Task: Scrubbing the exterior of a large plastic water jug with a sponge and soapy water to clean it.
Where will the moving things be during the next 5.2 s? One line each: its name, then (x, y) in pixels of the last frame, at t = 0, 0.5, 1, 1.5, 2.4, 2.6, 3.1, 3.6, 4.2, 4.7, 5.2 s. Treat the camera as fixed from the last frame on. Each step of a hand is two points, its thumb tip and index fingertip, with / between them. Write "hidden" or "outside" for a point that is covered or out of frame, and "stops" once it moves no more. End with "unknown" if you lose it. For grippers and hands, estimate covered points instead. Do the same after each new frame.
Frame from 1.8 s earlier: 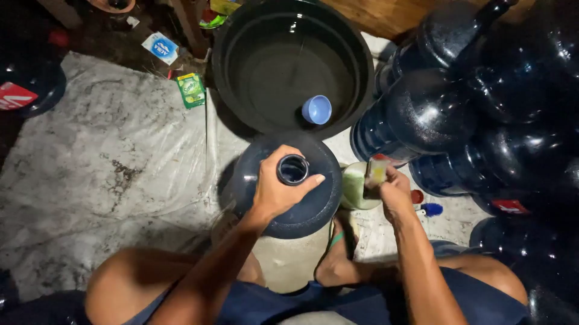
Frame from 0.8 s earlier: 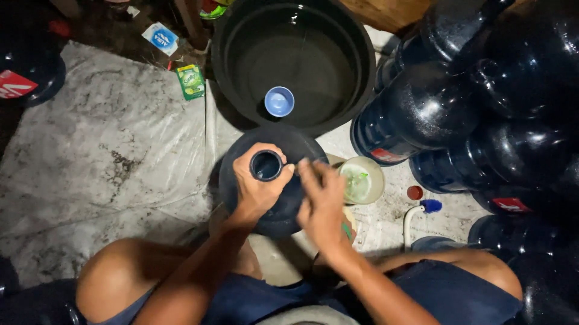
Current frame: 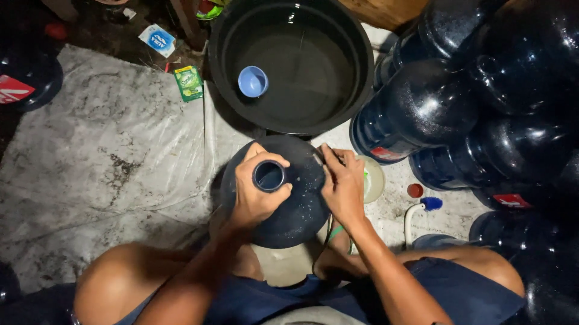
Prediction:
small scrubbing sponge: (329, 158) (308, 178) (329, 160) (317, 160) (302, 195) (326, 185) (329, 185) (306, 192) (321, 180) (331, 185) (303, 183)
left hand: (292, 186)/(287, 167) (286, 175)/(276, 164) (282, 176)/(278, 159) (285, 182)/(279, 164) (267, 162)/(259, 153) (257, 159)/(250, 149) (257, 151)/(247, 144) (258, 153)/(246, 146) (265, 158)/(255, 146) (265, 159)/(254, 148) (280, 171)/(272, 162)
right hand: (328, 168)/(321, 145) (310, 204)/(298, 169) (328, 176)/(322, 149) (312, 180)/(305, 150) (312, 221)/(295, 191) (318, 197)/(319, 173) (326, 195)/(325, 174) (305, 211)/(297, 192) (319, 194)/(317, 173) (330, 195)/(326, 175) (306, 211)/(291, 178)

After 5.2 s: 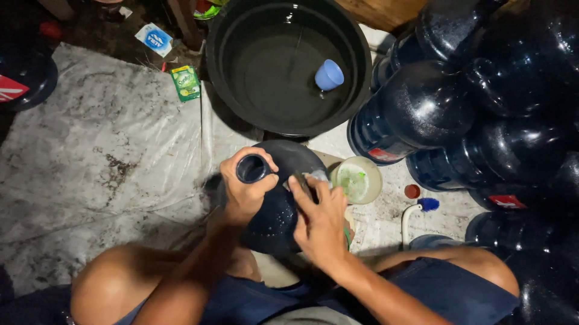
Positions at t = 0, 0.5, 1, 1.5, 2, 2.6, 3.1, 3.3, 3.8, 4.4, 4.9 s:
small scrubbing sponge: (300, 185) (318, 155) (308, 179) (302, 179) (322, 164) (317, 168) (313, 172) (328, 169) (294, 195) (317, 198) (322, 213)
left hand: (277, 174)/(270, 165) (286, 183)/(276, 172) (268, 165)/(256, 150) (270, 172)/(260, 163) (278, 179)/(266, 164) (276, 186)/(265, 169) (270, 169)/(260, 160) (270, 179)/(263, 168) (257, 175)/(255, 160) (255, 165)/(249, 154) (252, 164)/(246, 156)
right hand: (303, 214)/(288, 181) (318, 180)/(306, 152) (312, 201)/(296, 174) (305, 199)/(285, 173) (319, 184)/(310, 158) (321, 189)/(302, 162) (314, 193)/(296, 167) (329, 185)/(319, 164) (304, 220)/(283, 188) (312, 215)/(313, 192) (318, 227)/(322, 208)

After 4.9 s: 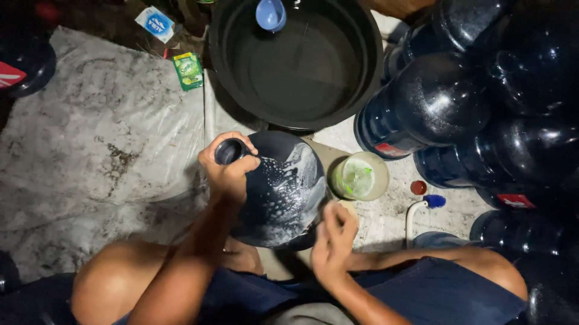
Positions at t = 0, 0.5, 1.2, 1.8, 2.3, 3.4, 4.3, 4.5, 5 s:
large dark blue plastic water jug: (273, 190) (270, 189) (274, 191) (275, 194) (279, 200) (281, 211) (277, 190) (281, 187) (278, 192)
small scrubbing sponge: (329, 213) (309, 215) (318, 201) (313, 192) (326, 172) (311, 176) (319, 199) (342, 185) (330, 209)
left hand: (258, 162)/(252, 154) (252, 162)/(247, 155) (260, 164)/(248, 155) (262, 166)/(253, 153) (280, 175)/(272, 162) (297, 203)/(291, 185) (260, 165)/(255, 138) (262, 153)/(254, 146) (258, 167)/(255, 155)
right hand: (325, 226)/(329, 207) (304, 236)/(304, 213) (317, 217)/(317, 196) (313, 210)/(304, 188) (326, 198)/(316, 166) (311, 194)/(293, 169) (318, 218)/(314, 196) (338, 196)/(345, 173) (325, 227)/(327, 206)

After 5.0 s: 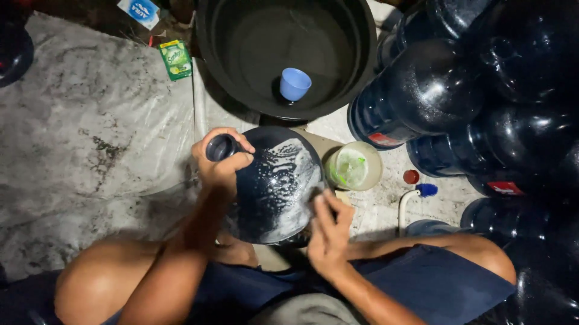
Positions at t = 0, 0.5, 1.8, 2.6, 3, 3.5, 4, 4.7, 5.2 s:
large dark blue plastic water jug: (271, 185) (271, 183) (270, 186) (272, 191) (270, 197) (270, 196) (275, 197) (273, 199) (267, 194)
small scrubbing sponge: (324, 201) (325, 192) (332, 177) (312, 189) (332, 169) (304, 180) (316, 159) (309, 173) (331, 185)
left hand: (249, 160)/(246, 147) (249, 151)/(236, 141) (258, 165)/(244, 151) (267, 160)/(258, 147) (272, 163)/(263, 161) (268, 173)/(258, 165) (288, 182)/(279, 170) (284, 183)/(275, 170) (256, 170)/(253, 162)
right hand: (319, 220)/(320, 198) (318, 210)/(323, 188) (327, 189)/(330, 165) (314, 205)/(302, 186) (328, 183)/(321, 161) (311, 213)/(291, 174) (314, 192)/(304, 153) (312, 199)/(293, 166) (327, 197)/(328, 174)

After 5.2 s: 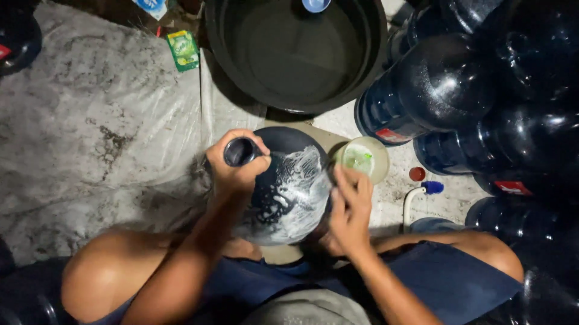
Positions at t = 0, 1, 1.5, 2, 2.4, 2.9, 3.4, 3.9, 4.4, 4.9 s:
large dark blue plastic water jug: (276, 185) (275, 174) (272, 178) (276, 175) (281, 172) (275, 176) (278, 179) (283, 184) (283, 189) (281, 191)
small scrubbing sponge: (339, 177) (327, 192) (327, 182) (319, 180) (316, 207) (339, 176) (331, 193) (323, 185) (332, 181) (309, 162)
left hand: (265, 160)/(262, 152) (245, 141)/(229, 135) (251, 150)/(237, 139) (255, 158)/(245, 141) (256, 153)/(252, 136) (265, 154)/(252, 139) (271, 164)/(259, 145) (278, 166)/(274, 149) (288, 173)/(279, 156) (295, 181)/(285, 164)
right hand: (335, 189)/(337, 166) (316, 205)/(326, 188) (325, 197)/(321, 177) (318, 197)/(313, 176) (312, 222)/(312, 207) (333, 191)/(340, 170) (329, 213)/(324, 194) (328, 204)/(318, 184) (340, 199)/(325, 175) (306, 187)/(289, 156)

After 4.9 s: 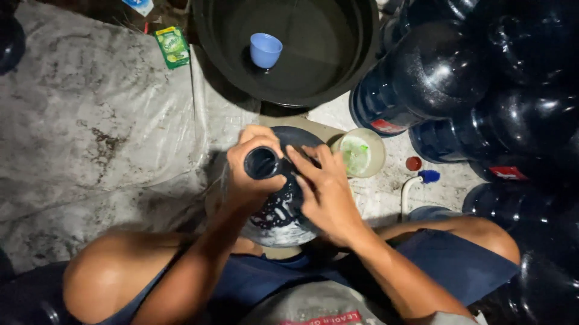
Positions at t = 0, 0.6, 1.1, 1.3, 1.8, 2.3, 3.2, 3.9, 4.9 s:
large dark blue plastic water jug: (277, 186) (274, 181) (270, 177) (270, 176) (267, 177) (268, 180) (276, 173) (271, 170) (277, 181)
small scrubbing sponge: (304, 156) (302, 187) (334, 173) (312, 208) (325, 183) (325, 176) (307, 210) (325, 199) (338, 180)
left hand: (291, 176)/(280, 159) (269, 142)/(265, 136) (246, 142)/(240, 136) (242, 138)/(235, 132) (241, 140)/(234, 134) (252, 147)/(244, 139) (253, 150)/(245, 135) (247, 139)/(237, 129) (267, 157)/(261, 142)
right hand: (302, 181)/(284, 151) (313, 209)/(290, 183) (332, 187)/(334, 165) (311, 226)/(304, 211) (318, 197)/(324, 177) (325, 192)/(315, 172) (308, 225)/(303, 210) (316, 212)/(328, 192) (337, 196)/(339, 175)

